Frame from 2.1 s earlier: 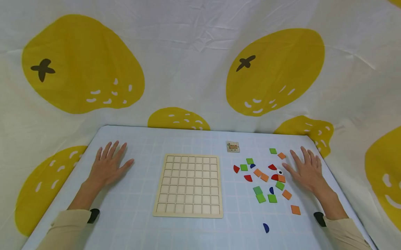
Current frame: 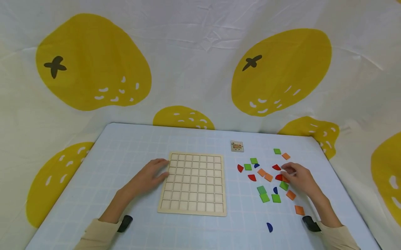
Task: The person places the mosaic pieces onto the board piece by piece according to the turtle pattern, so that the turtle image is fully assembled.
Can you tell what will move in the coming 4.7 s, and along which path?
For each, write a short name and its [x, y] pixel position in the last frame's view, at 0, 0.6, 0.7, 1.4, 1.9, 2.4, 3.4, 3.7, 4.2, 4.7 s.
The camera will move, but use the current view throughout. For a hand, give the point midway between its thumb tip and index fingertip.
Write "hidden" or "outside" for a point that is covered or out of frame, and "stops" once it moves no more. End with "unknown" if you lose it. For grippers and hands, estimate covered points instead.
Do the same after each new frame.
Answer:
white round eye piece: [283, 172] [283, 171] [282, 170] [272, 161] [258, 155] [242, 150] [208, 149] [197, 151] [183, 154] [175, 160]
right hand: [282, 173] [283, 173] [283, 172] [273, 160] [260, 154] [244, 150] [208, 149] [197, 151] [183, 155] [174, 160]

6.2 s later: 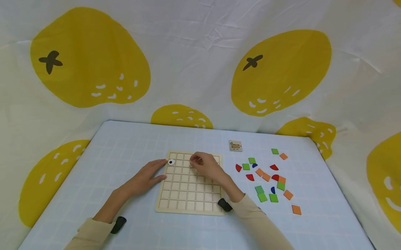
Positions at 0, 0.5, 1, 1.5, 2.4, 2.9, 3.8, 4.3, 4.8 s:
green square tile: [246, 167] [246, 167] [246, 167] [246, 166] [242, 165] [230, 161] [203, 160] [189, 162] [176, 166]
right hand: [189, 163] [209, 163] [234, 162] [244, 167] [242, 165] [231, 162] [204, 160] [189, 162] [176, 165]

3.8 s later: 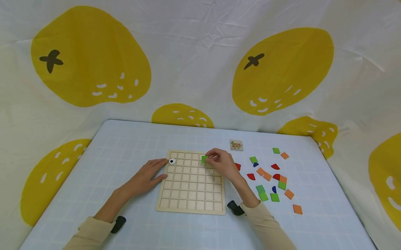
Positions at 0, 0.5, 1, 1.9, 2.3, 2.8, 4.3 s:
green square tile: [204, 159] [190, 161] [177, 165] [170, 168] stops
right hand: [205, 160] [190, 161] [177, 165] [170, 168] [170, 168] [179, 167] [235, 164]

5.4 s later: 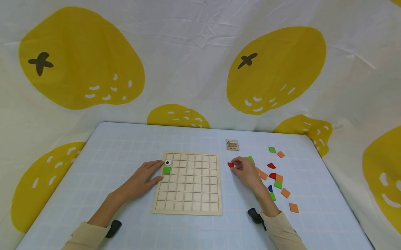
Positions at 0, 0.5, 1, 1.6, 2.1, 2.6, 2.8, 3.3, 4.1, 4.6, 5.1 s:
red quarter-circle tile: [231, 165] [230, 165] [223, 160] [207, 157] [192, 156] [182, 160] [180, 162] [177, 163] stops
right hand: [231, 167] [229, 168] [222, 163] [204, 159] [190, 158] [181, 161] [178, 161] [174, 160] [173, 163] [183, 164] [199, 163]

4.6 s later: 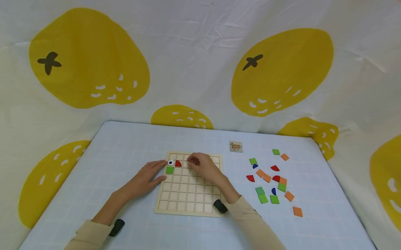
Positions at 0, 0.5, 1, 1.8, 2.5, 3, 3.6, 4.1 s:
green square tile: [253, 161] [253, 161] [253, 161] [254, 160] [252, 160] [248, 160] [231, 159] [212, 159]
right hand: [186, 164] [202, 163] [223, 162] [249, 160] [251, 161] [247, 160] [230, 159] [211, 159]

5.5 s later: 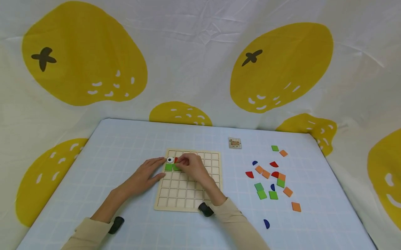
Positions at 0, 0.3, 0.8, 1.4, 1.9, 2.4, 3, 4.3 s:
right hand: [174, 165] [175, 165] [175, 167] [179, 167] [194, 167] [213, 167] [236, 170] [256, 186]

